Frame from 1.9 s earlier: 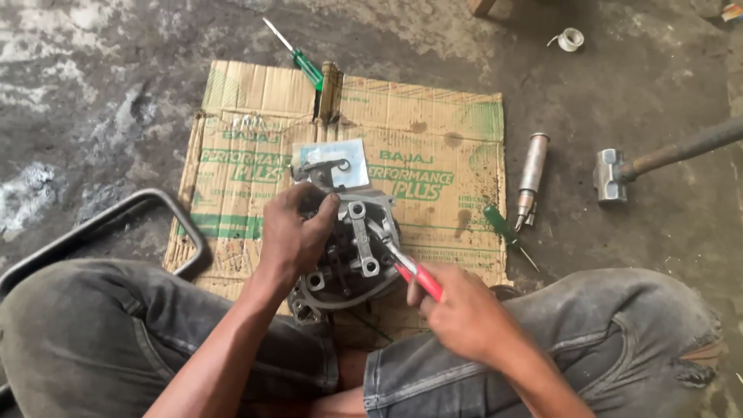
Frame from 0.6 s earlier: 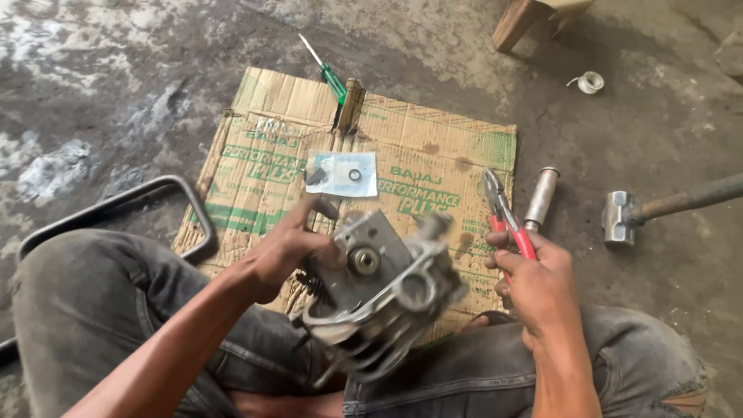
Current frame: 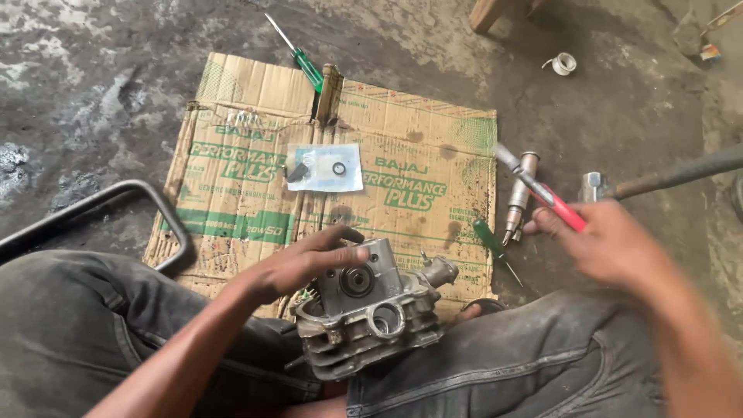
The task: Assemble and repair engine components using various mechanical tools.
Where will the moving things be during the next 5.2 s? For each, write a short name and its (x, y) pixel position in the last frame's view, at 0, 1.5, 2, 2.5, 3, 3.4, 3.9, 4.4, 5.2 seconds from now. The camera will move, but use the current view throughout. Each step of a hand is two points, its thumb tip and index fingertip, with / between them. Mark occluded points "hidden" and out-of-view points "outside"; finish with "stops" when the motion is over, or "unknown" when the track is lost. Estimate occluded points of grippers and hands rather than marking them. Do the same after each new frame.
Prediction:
red-handled pliers: (543, 195) (513, 119) (492, 140) (457, 151) (404, 289) (403, 277) (437, 205) (373, 218) (345, 138)
short green-handled screwdriver: (495, 246) (266, 118) (304, 172) (336, 230) (341, 234) (346, 238) (352, 242) (330, 215) (321, 186)
left hand: (353, 258)/(353, 237) (293, 100)/(300, 107) (324, 178)/(320, 165) (349, 265)/(357, 243) (359, 287)/(373, 275) (346, 287)/(368, 256) (355, 257)/(364, 238) (345, 232)/(345, 221) (340, 209)/(338, 196)
right hand: (538, 218)/(537, 225) (461, 139)/(453, 145) (474, 165)/(456, 168) (451, 175)/(434, 181) (444, 341)/(451, 319) (439, 339)/(447, 317) (424, 298)/(436, 280) (398, 269)/(410, 260) (369, 176)/(415, 206)

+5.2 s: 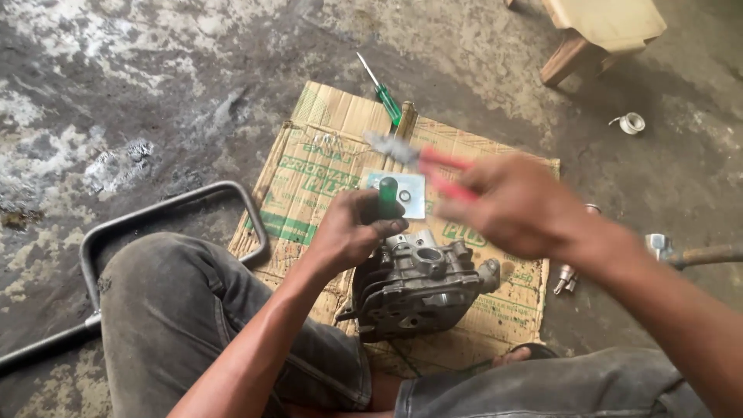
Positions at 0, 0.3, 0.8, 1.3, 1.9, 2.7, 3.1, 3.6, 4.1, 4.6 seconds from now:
finned metal cylinder head: (418, 286) (418, 286) (418, 286) (418, 286) (421, 340) (429, 333) (433, 335) (436, 332) (431, 328) (431, 328)
red-handled pliers: (427, 163) (423, 180) (486, 132) (484, 179) (487, 189) stops
short green-handled screwdriver: (389, 203) (392, 204) (392, 195) (322, 166) (347, 172) stops
small flat metal plate: (373, 198) (373, 198) (373, 198) (373, 198) (372, 199) hidden hidden hidden (414, 238) (424, 250)
left hand: (404, 227)/(402, 215) (405, 229)/(404, 217) (403, 219)/(403, 209) (319, 166)/(308, 161) (373, 204)/(357, 209) (364, 190)/(365, 197) (349, 199)/(352, 203) (349, 197)/(347, 199) (406, 247)/(397, 244) (426, 254)/(419, 251)
right hand: (444, 199)/(484, 231) (431, 209)/(480, 237) (471, 182)/(484, 189) (477, 207)/(491, 208) (460, 330)/(457, 323) (459, 316)/(457, 309) (458, 313)/(459, 308) (474, 295)/(469, 287) outside/(558, 357) (430, 250)/(426, 236)

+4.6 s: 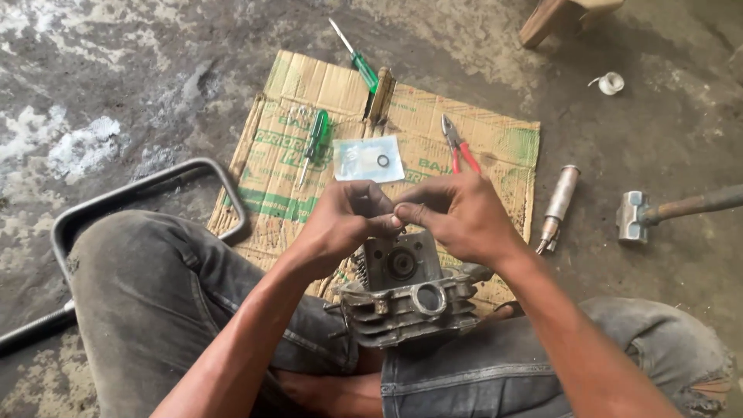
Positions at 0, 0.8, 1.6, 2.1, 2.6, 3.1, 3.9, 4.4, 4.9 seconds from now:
small flat metal plate: (395, 214) (409, 214) (409, 233) (403, 239) (401, 235) (402, 235) (395, 238) hidden hidden
left hand: (400, 219)/(393, 217) (383, 200)/(390, 183) (383, 209)/(384, 195) (383, 216)/(389, 201) (389, 229)/(391, 209) (389, 230)/(403, 186) (375, 223)/(383, 204) (377, 230)/(380, 210) (375, 231)/(381, 211)
right hand: (404, 215)/(400, 201) (418, 221)/(414, 200) (416, 234)/(416, 226) (417, 237)/(417, 232) (410, 240)/(422, 236) (417, 220)/(411, 202) (407, 238)/(399, 211) (399, 242)/(388, 221) (393, 242)/(392, 227)

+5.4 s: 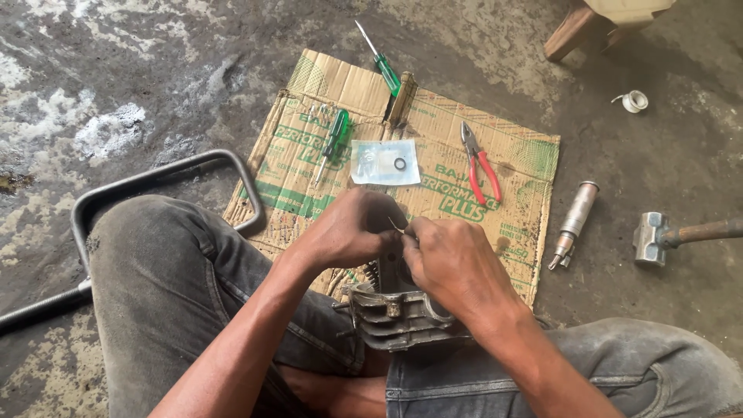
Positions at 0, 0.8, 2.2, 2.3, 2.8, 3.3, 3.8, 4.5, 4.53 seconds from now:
finned metal cylinder head: (404, 302) (420, 298) stops
small metal bolt: hidden hidden hidden hidden (550, 154) (518, 164) (417, 215) (415, 234) (415, 234)
left hand: (390, 239)/(399, 225) (409, 255)/(422, 247) (426, 91)/(433, 110) (428, 88)/(435, 94) (555, 147)/(531, 111) (513, 173)/(511, 168) (417, 226)/(425, 215) (412, 242)/(414, 236) (412, 242)/(413, 235)
right hand: (405, 238)/(415, 237) (454, 231)/(462, 209) (459, 160)/(434, 142) (481, 153)/(440, 111) (567, 154)/(491, 87) (571, 107)/(517, 99) (456, 196)/(458, 180) (428, 247)/(418, 227) (428, 247)/(418, 226)

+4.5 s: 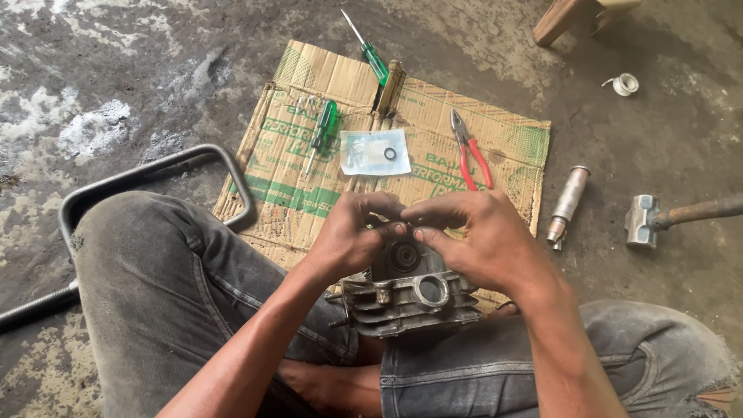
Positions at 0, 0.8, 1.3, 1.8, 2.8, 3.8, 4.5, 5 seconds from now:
left hand: (404, 232)/(406, 226) (401, 235)/(412, 221) (406, 233)/(411, 189) (408, 233)/(415, 191) (413, 235)/(426, 225) stops
right hand: (420, 236)/(409, 216) (402, 236)/(416, 222) (398, 231)/(429, 227) (402, 224)/(428, 231) (482, 191)/(500, 191) (473, 216)/(489, 209) (423, 243)/(425, 220) (420, 241)/(423, 221)

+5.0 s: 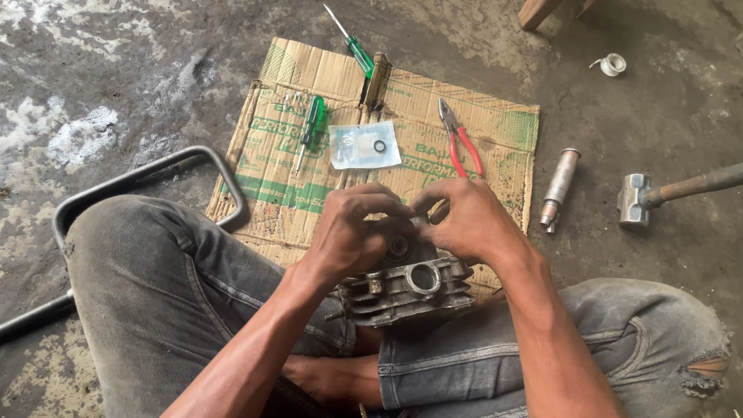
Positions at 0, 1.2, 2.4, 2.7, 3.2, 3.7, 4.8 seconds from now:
left hand: (405, 225)/(411, 214) (406, 224)/(415, 214) (389, 210)/(403, 195) (397, 220)/(406, 208) (389, 224)/(409, 210) (396, 223)/(407, 216) (401, 223)/(403, 208)

